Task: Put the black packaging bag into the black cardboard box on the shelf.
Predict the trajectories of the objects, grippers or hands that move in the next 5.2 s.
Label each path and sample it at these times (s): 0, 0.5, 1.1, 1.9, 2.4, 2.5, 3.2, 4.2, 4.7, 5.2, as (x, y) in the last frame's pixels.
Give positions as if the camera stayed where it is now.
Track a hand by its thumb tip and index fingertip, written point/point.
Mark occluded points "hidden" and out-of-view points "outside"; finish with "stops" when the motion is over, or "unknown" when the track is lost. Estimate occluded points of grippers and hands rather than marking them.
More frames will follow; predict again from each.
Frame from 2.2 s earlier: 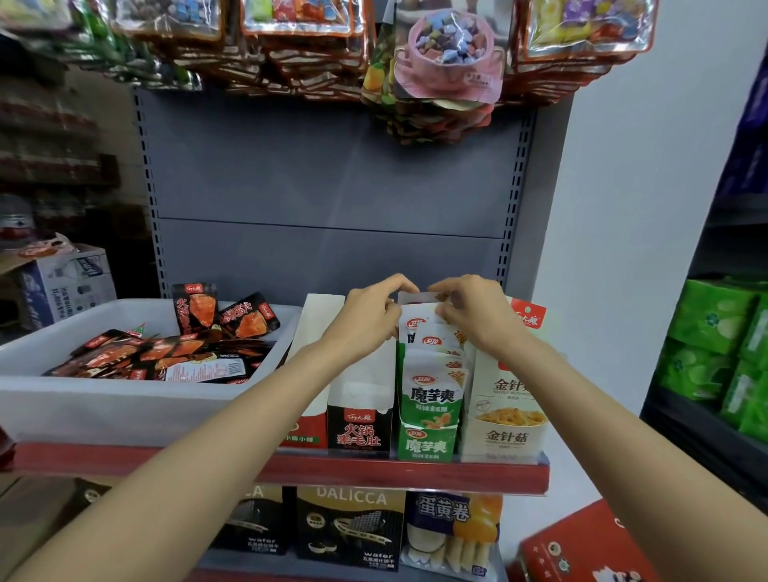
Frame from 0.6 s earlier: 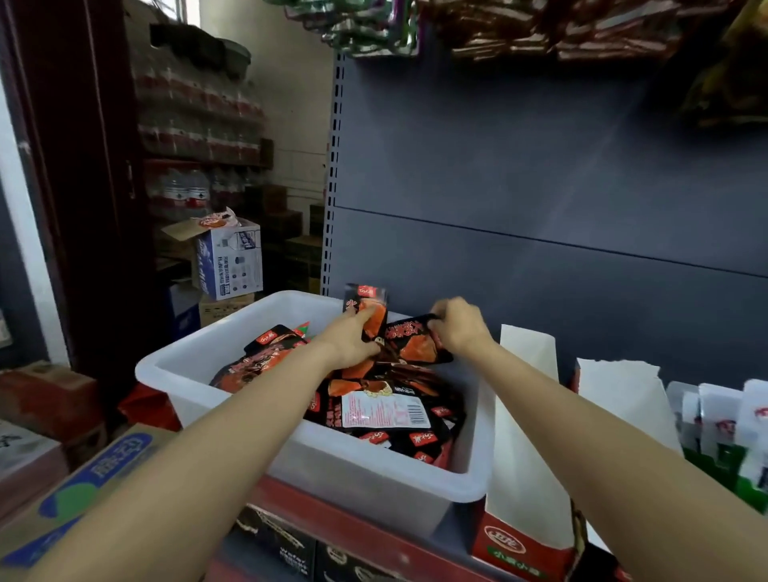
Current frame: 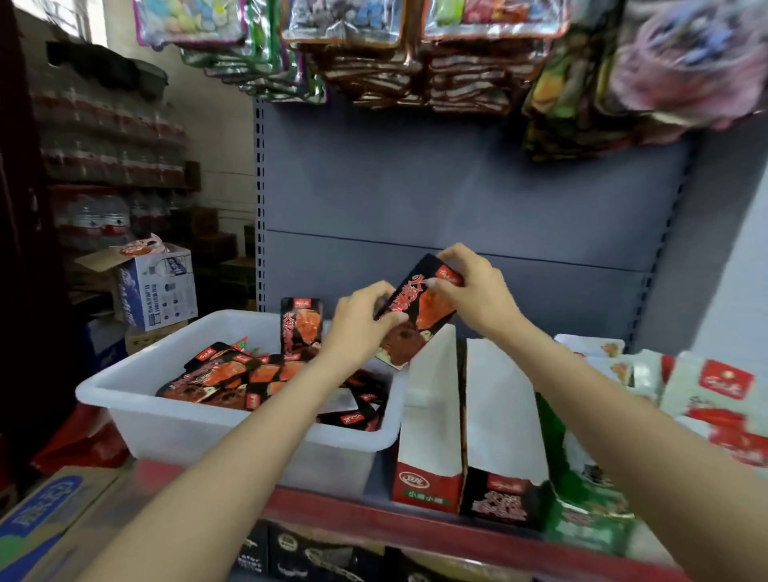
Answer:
black snack packet: (418, 310) (528, 336) (503, 382) (495, 373) (495, 373) (495, 373) (495, 373) hidden hidden hidden
black snack packet: (301, 326) (301, 326) (301, 326) (301, 326) (301, 326) (301, 326) (346, 321) (510, 355) (501, 365) (495, 389)
left hand: (405, 312)/(397, 306) (489, 371)/(472, 323) (484, 332)/(482, 337) (436, 328)/(439, 323) (300, 330)/(283, 308) (300, 331)/(280, 306) (330, 303)/(322, 298) (487, 318)/(488, 299) (470, 327)/(480, 328) (470, 342)/(460, 333)
right hand: (429, 275)/(432, 265) (540, 295)/(526, 294) (503, 346)/(499, 337) (472, 315)/(466, 313) (330, 326)/(345, 297) (323, 328)/(338, 301) (373, 291)/(369, 298) (528, 316)/(520, 298) (519, 329)/(516, 333) (528, 345)/(520, 345)

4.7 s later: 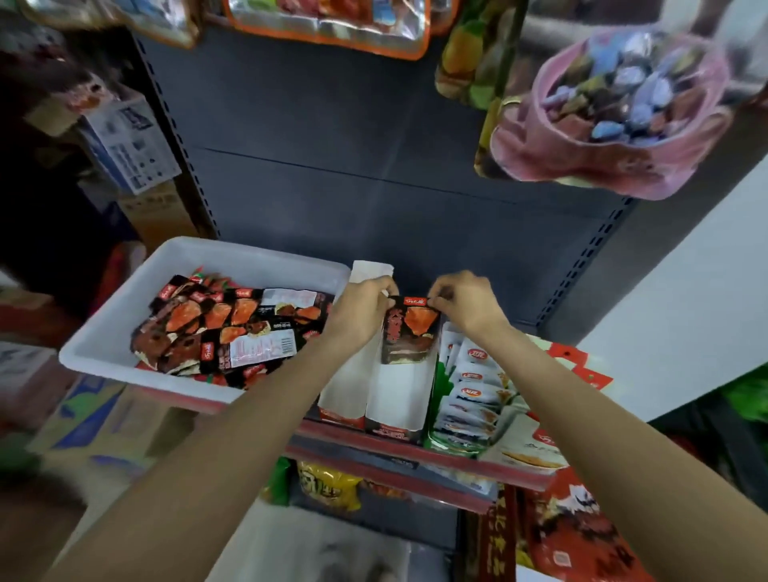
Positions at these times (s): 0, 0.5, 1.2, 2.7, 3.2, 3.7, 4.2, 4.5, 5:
black snack packet: hidden hidden hidden (209, 305) (311, 281) (428, 297) (403, 331) (401, 342) (387, 345)
left hand: (384, 297)/(395, 297) (389, 303)/(382, 292) (249, 302)/(258, 299) (210, 308)/(210, 267) (294, 281)/(295, 276) (382, 322)/(385, 298) (375, 322)/(393, 293) (376, 326)/(391, 293) (311, 287)/(319, 282)
right hand: (432, 299)/(430, 302) (443, 307)/(434, 310) (297, 304)/(302, 282) (245, 301)/(242, 309) (364, 281)/(367, 268) (452, 274)/(449, 260) (412, 303)/(399, 295) (414, 315)/(402, 315) (353, 297)/(348, 293)

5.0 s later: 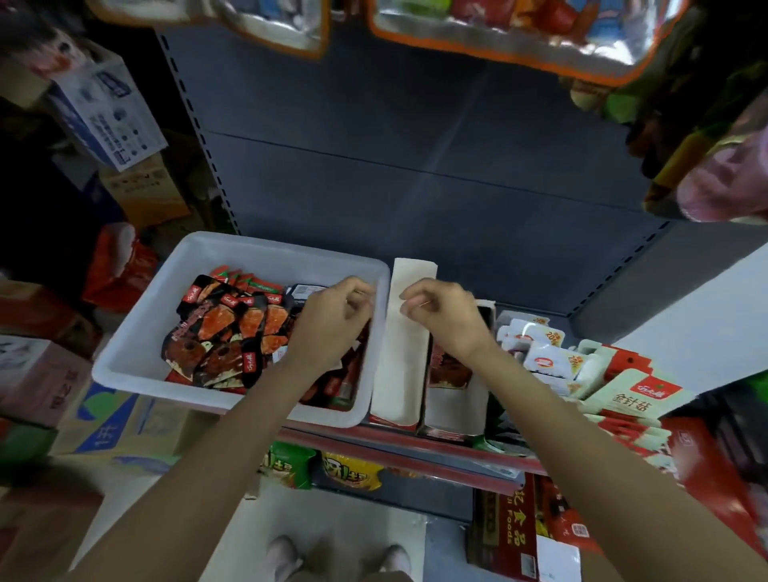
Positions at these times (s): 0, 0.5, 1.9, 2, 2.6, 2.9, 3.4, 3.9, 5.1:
black snack packet: hidden hidden (393, 292) (426, 293) (463, 328) (457, 349) (446, 361) stops
left hand: (366, 298)/(373, 292) (272, 345)/(255, 288) (351, 287)/(358, 280) (381, 300)/(386, 294) (425, 333)/(443, 306) (432, 332)/(444, 313) (390, 297)/(402, 291) (234, 330)/(229, 296) (320, 305)/(321, 298)
right hand: (407, 306)/(402, 302) (319, 327)/(339, 283) (425, 279)/(429, 275) (455, 279)/(459, 275) (475, 300)/(469, 302) (470, 321)/(465, 318) (427, 306)/(423, 301) (275, 339)/(285, 300) (388, 268)/(385, 265)

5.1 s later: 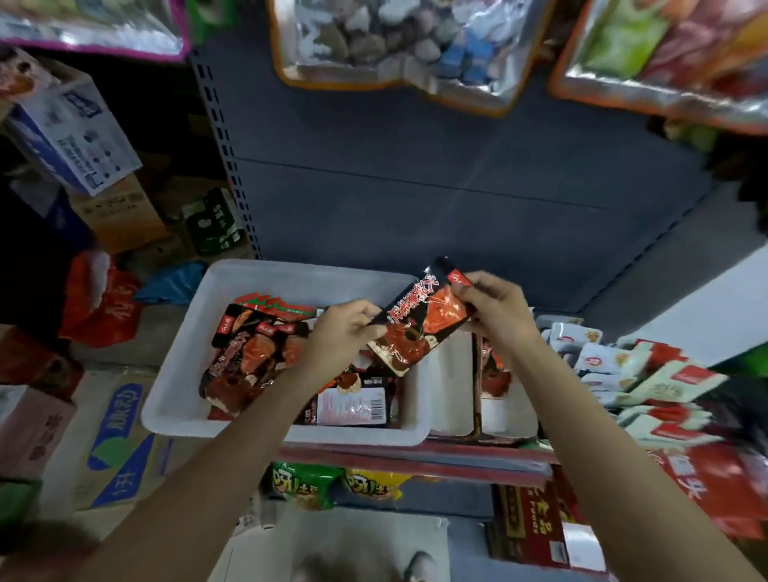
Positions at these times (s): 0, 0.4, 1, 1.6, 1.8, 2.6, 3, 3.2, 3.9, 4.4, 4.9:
black snack packet: (421, 318) (529, 325) (520, 346) (503, 365) (503, 365) (503, 365) (503, 365) (503, 365) (503, 365) (503, 365) hidden
black snack packet: hidden hidden hidden hidden hidden (341, 357) (342, 333) (357, 318) (496, 333) (527, 341) (509, 361)
left hand: (384, 327)/(381, 320) (511, 320)/(511, 294) (504, 324)/(499, 322) (502, 328)/(503, 317) (446, 319)/(446, 307) (323, 388)/(304, 329) (331, 380)/(311, 313) (340, 342)/(343, 306) (466, 330)/(463, 325) (505, 321)/(503, 320) (490, 333)/(492, 328)
right hand: (452, 286)/(450, 284) (549, 299)/(548, 301) (541, 319)/(537, 314) (532, 318)/(525, 314) (496, 309)/(486, 306) (343, 357)/(355, 333) (364, 310)/(367, 307) (379, 300)/(377, 291) (513, 308)/(509, 309) (547, 318)/(542, 319) (524, 332)/(510, 331)

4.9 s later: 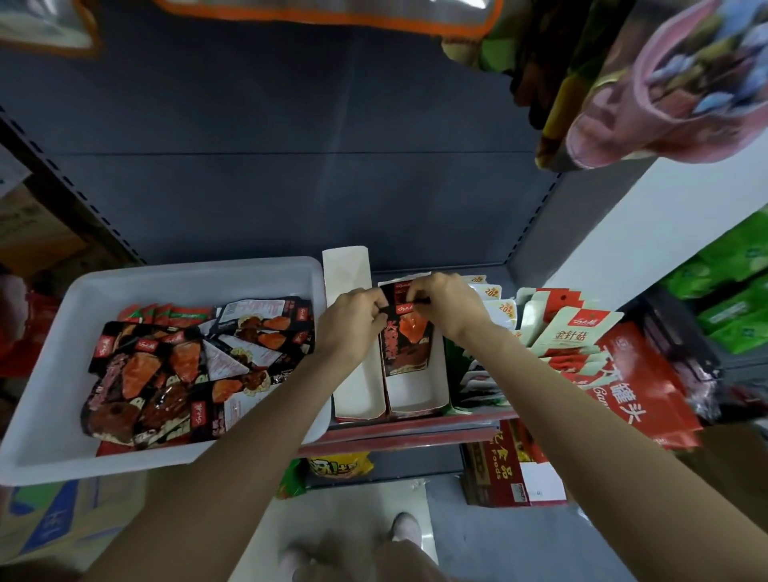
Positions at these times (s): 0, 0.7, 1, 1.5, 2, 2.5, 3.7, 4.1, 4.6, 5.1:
black snack packet: hidden (273, 327) (273, 327) (237, 321) (285, 316) (412, 301) (389, 358) stops
black snack packet: hidden hidden hidden hidden hidden hidden hidden (247, 338) (222, 327) (389, 317)
left hand: (382, 309)/(386, 302) (229, 356)/(211, 321) (206, 388)/(175, 335) (198, 373)/(165, 325) (229, 319)/(226, 313) (355, 316)/(363, 303) (217, 336)/(219, 321) (234, 384)/(206, 328) (207, 333)/(190, 296) (351, 330)/(355, 316)
right hand: (419, 300)/(406, 301) (271, 334)/(269, 311) (263, 351)/(274, 304) (259, 315)/(256, 313) (314, 288)/(313, 288) (424, 274)/(426, 274) (274, 326)/(271, 309) (265, 348)/(267, 330) (273, 306)/(264, 299) (392, 270)/(402, 272)

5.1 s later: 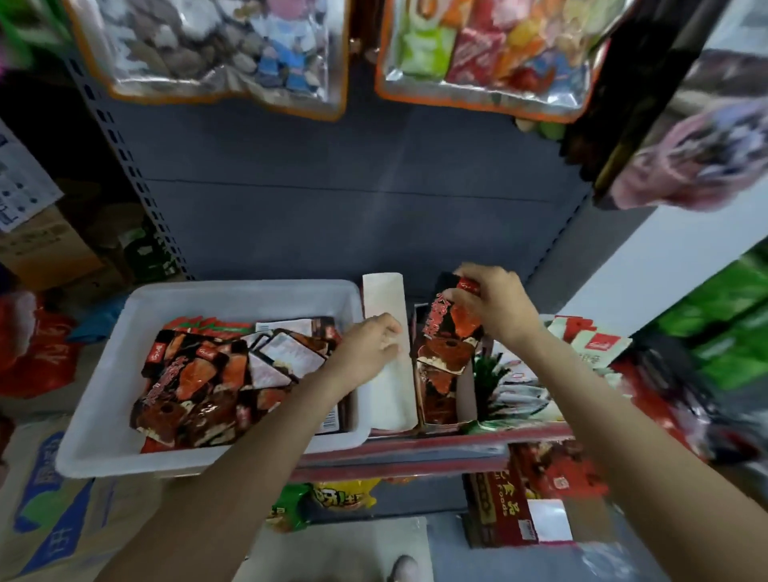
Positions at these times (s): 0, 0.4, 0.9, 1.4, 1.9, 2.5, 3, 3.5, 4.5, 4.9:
black snack packet: (449, 326) (445, 365) (441, 378) (433, 387) (433, 387) (433, 387) (433, 387) hidden hidden hidden
black snack packet: hidden hidden hidden hidden hidden (329, 322) (437, 332) (441, 353) (439, 377) (439, 377)
black snack packet with white barcode label: (329, 420) (329, 420) (329, 420) (329, 420) (329, 420) (329, 420) (329, 420) (329, 420) (329, 420) (292, 385)
left hand: (397, 344)/(399, 332) (399, 361)/(420, 330) (370, 350)/(381, 323) (291, 374)/(286, 339) (280, 391)/(260, 345) (296, 321)/(302, 317) (415, 317)/(405, 303) (420, 327)/(417, 328) (284, 407)/(257, 344) (265, 387)/(254, 363)
right hand: (443, 290)/(454, 291) (442, 341)/(425, 338) (440, 348)/(425, 331) (329, 356)/(323, 337) (315, 364)/(308, 336) (344, 298)/(337, 310) (450, 303)/(444, 300) (462, 324)/(446, 325) (297, 407)/(298, 356) (307, 377)/(304, 351)

